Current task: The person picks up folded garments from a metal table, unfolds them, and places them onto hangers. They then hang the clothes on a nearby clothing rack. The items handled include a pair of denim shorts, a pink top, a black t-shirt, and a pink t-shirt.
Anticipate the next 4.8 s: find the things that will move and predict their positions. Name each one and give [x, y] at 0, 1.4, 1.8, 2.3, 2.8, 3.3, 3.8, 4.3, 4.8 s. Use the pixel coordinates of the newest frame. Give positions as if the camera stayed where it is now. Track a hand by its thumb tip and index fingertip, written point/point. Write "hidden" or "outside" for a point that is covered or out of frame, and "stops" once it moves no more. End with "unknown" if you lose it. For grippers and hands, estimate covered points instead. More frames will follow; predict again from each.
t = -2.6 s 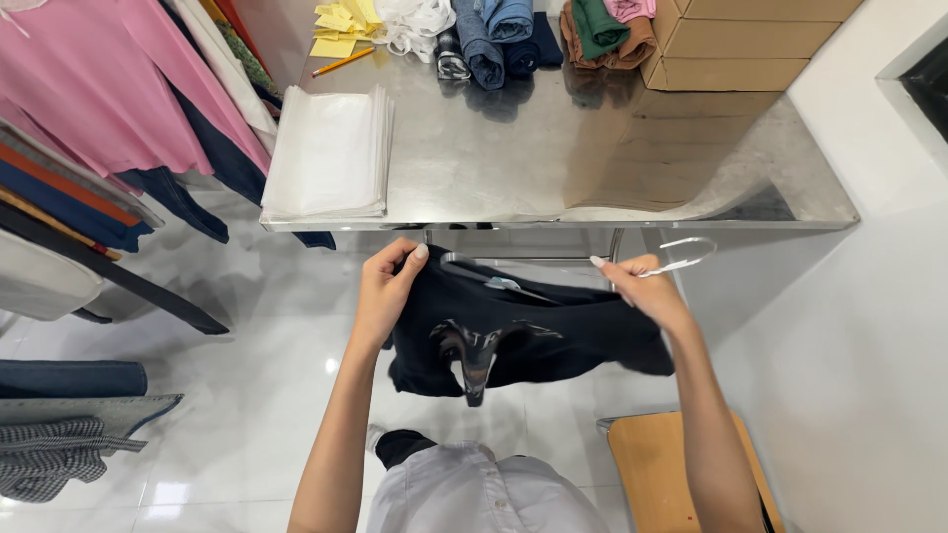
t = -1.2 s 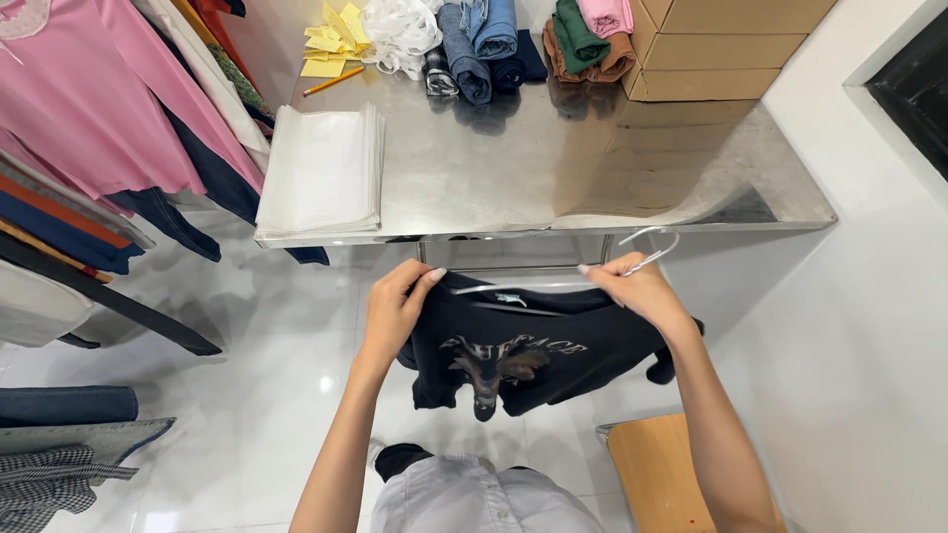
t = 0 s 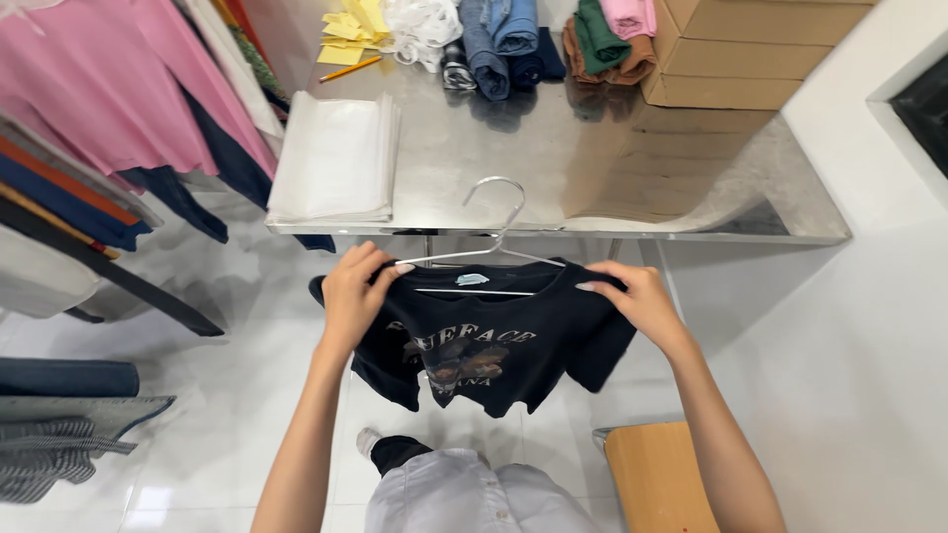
black graphic t-shirt: [471, 343] [117, 174] [44, 81] [34, 54] [71, 51] [204, 107] stops
white wire hanger: [489, 259] [95, 87] outside outside outside outside stops
left hand: [407, 264]/[391, 272] outside outside outside outside [6, 18]/[13, 18] [119, 145]/[124, 145] [345, 122]/[345, 124] [496, 94]/[494, 94]
right hand: [591, 286]/[583, 269] [185, 121]/[200, 126] [73, 15]/[89, 23] outside outside [206, 39]/[199, 28] [316, 88]/[317, 81] [549, 141]/[548, 143] [637, 111]/[636, 115]

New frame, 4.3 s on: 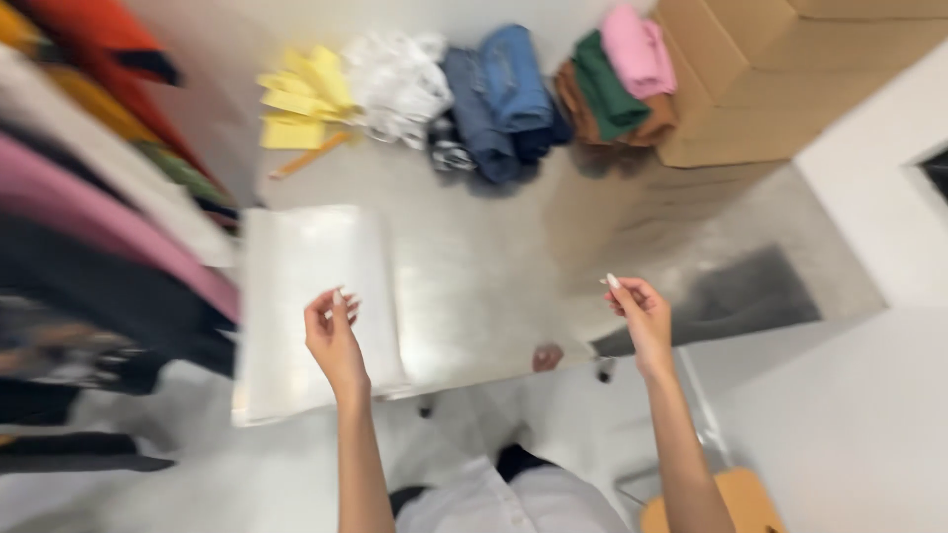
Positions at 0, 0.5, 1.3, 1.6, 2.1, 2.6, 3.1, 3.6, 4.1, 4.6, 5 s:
pink cropped t-shirt: [637, 52] [637, 52] [635, 46] [636, 57] [607, 161] [614, 264] [609, 311] [498, 428] [485, 524] outside outside
left hand: [338, 296]/[335, 293] [533, 220]/[529, 217] [590, 97]/[587, 97] [580, 120]/[580, 120] [627, 149]/[593, 172] [638, 242]/[597, 260] [602, 312]/[541, 295] [449, 414]/[480, 387] [473, 522]/[415, 463] outside outside
right hand: [612, 283]/[609, 283] [693, 213]/[689, 215] [630, 84]/[633, 93] [637, 79]/[640, 90] [639, 203]/[638, 201] [620, 272]/[606, 260] [592, 331]/[599, 288] [522, 438]/[536, 365] [499, 447]/[502, 416] [460, 501]/[456, 443] outside/[403, 502]

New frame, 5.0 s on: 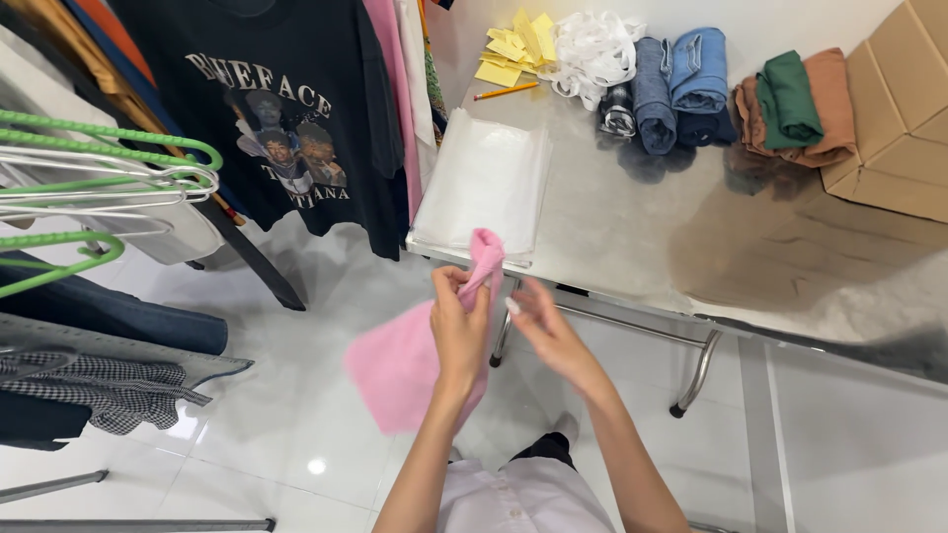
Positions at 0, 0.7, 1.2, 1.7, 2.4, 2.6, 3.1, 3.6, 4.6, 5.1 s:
pink cropped t-shirt: [422, 348] [487, 324] [394, 326] [349, 350] [244, 310] [236, 294] [249, 308] [331, 304] [567, 317] [593, 304]
green plastic hanger: hidden hidden outside outside outside outside outside [160, 15] [634, 186] [756, 168]
left hand: [486, 291]/[466, 280] [499, 288]/[491, 291] [260, 296]/[268, 302] [212, 333]/[216, 338] [139, 299]/[149, 303] [129, 280]/[139, 284] [135, 271]/[149, 279] [223, 254]/[243, 273] [534, 281]/[511, 283] [541, 251]/[532, 265]
right hand: [510, 313]/[524, 278] [511, 289]/[495, 300] [475, 227]/[473, 228] [420, 190]/[411, 199] [217, 161]/[202, 144] [224, 156]/[238, 150] [237, 135]/[258, 145] [438, 155]/[428, 175] [647, 228]/[617, 235] [739, 216]/[715, 228]

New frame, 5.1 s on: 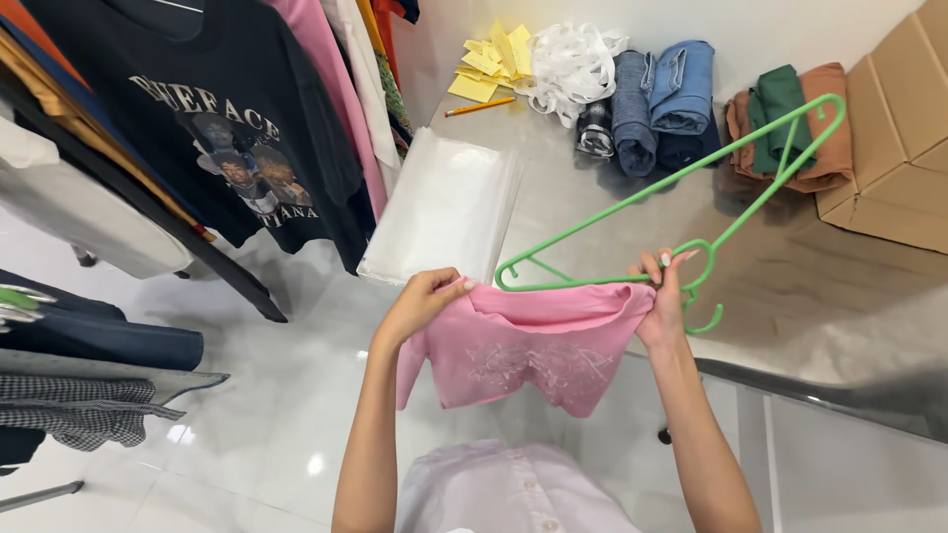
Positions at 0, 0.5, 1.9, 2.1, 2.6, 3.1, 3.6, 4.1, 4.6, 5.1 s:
pink cropped t-shirt: [526, 343] [532, 331] [458, 408] [482, 407] [411, 363] [379, 370] [400, 378] [278, 259] [120, 91] [61, 56]
green plastic hanger: [689, 207] [683, 203] [479, 358] [468, 354] [394, 298] [374, 314] [363, 276] [195, 135] outside outside
left hand: [471, 285]/[463, 299] [472, 274]/[486, 270] [400, 341]/[387, 291] [407, 337]/[408, 323] [329, 310]/[330, 300] [311, 320]/[313, 310] [245, 313]/[241, 297] [168, 186]/[170, 168] [95, 95]/[82, 67] [35, 65]/[58, 63]
right hand: [688, 252]/[664, 263] [684, 238]/[661, 250] [521, 343]/[537, 360] [508, 336]/[530, 354] [587, 346]/[580, 313] [497, 356]/[497, 301] [499, 306]/[489, 294] [367, 174]/[351, 167] [201, 50]/[195, 38] [115, 7]/outside

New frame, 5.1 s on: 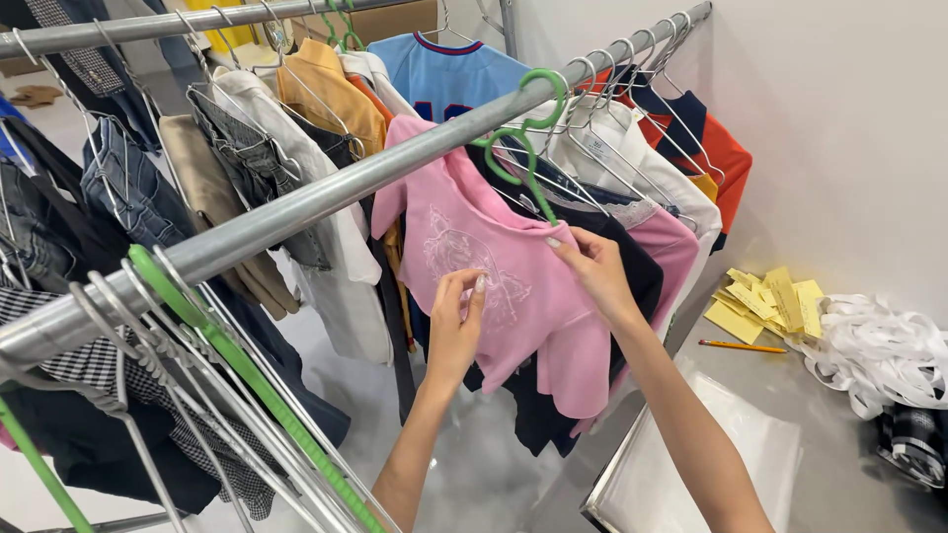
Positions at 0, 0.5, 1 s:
pink cropped t-shirt: [496, 274] [501, 310] [513, 361]
green plastic hanger: [512, 166] [501, 191] [506, 230]
left hand: [482, 282]/[489, 277] [483, 323]/[487, 313] [523, 490]/[531, 472]
right hand: [549, 243]/[546, 229] [576, 267]/[591, 233] outside/[772, 521]

